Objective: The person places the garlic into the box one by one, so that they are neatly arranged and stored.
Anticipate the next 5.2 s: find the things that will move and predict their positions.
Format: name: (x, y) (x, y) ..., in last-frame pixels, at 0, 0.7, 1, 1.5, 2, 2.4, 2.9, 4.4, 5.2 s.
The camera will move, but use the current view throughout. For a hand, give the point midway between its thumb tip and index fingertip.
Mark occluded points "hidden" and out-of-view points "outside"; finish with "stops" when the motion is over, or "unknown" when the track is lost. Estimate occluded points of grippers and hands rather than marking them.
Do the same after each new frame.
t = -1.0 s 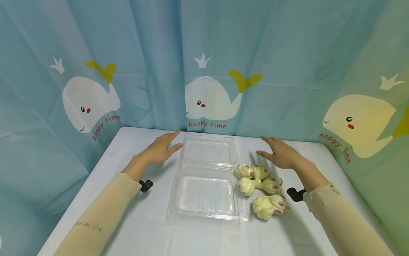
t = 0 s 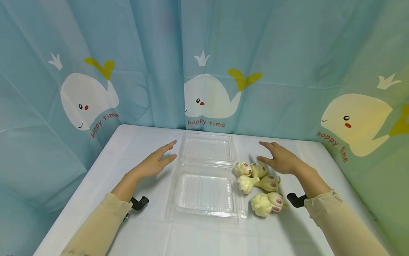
white garlic bulb with purple marks: (258, 170) (258, 170) (258, 170) (258, 170) (257, 170) (257, 170) (258, 168) (263, 159) (261, 157)
left hand: (184, 148) (189, 160) stops
right hand: (265, 150) (265, 159) (263, 160) (264, 163) (263, 167) (261, 168) (263, 166) (269, 157) (268, 156)

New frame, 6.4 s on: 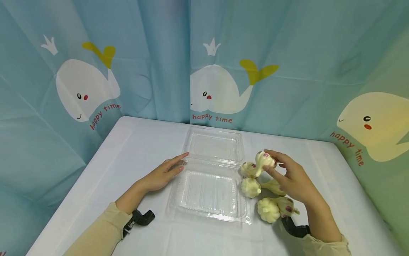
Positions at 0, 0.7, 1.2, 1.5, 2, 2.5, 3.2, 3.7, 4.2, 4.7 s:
white garlic bulb with purple marks: (265, 161) (255, 164) (249, 166) (246, 168) (240, 172) (236, 175) (230, 180) (227, 183) stops
right hand: (273, 160) (264, 163) (257, 165) (254, 167) (249, 171) (244, 174) (237, 179) (235, 182) stops

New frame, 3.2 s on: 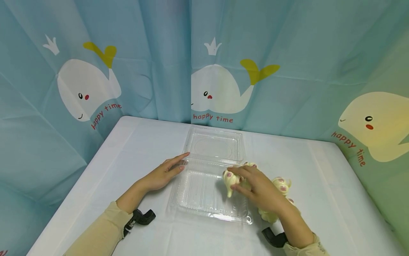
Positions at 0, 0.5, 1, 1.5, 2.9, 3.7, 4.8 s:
right hand: (238, 179) (235, 182) (234, 184) (234, 185) (235, 182) (248, 173) (269, 164)

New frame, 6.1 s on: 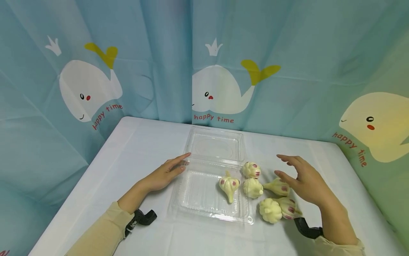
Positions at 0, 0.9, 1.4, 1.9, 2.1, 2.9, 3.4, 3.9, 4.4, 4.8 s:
white garlic bulb with purple marks: (279, 187) (279, 187) (279, 186) (278, 186) (278, 186) (279, 180) (278, 174) (276, 170) (271, 169) (267, 169)
right hand: (285, 164) (290, 177) (287, 182) (285, 184) (285, 184) (287, 176) (286, 171) (285, 168) (279, 167) (274, 168)

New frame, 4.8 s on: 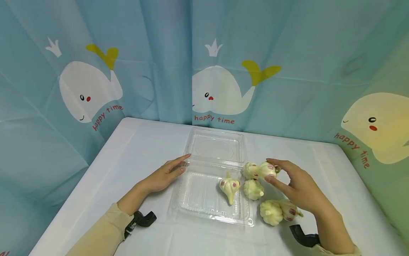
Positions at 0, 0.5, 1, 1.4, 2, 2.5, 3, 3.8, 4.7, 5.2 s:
white garlic bulb with purple marks: (266, 171) (258, 173) (251, 178) (244, 183) (236, 195) (234, 199) (234, 202) stops
right hand: (274, 169) (268, 172) (260, 177) (253, 183) (244, 196) (244, 200) (244, 203) (242, 205) (258, 185) (273, 178)

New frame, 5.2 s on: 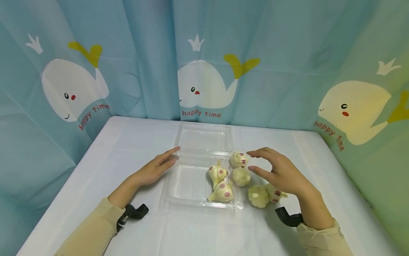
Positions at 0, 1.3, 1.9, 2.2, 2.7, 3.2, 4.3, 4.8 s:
white garlic bulb with purple marks: (274, 193) (274, 193) (273, 194) (274, 194) (277, 189) (275, 185) (261, 170) (247, 168)
right hand: (257, 163) (283, 193) (280, 192) (282, 192) (286, 187) (284, 184) (271, 169) (257, 167)

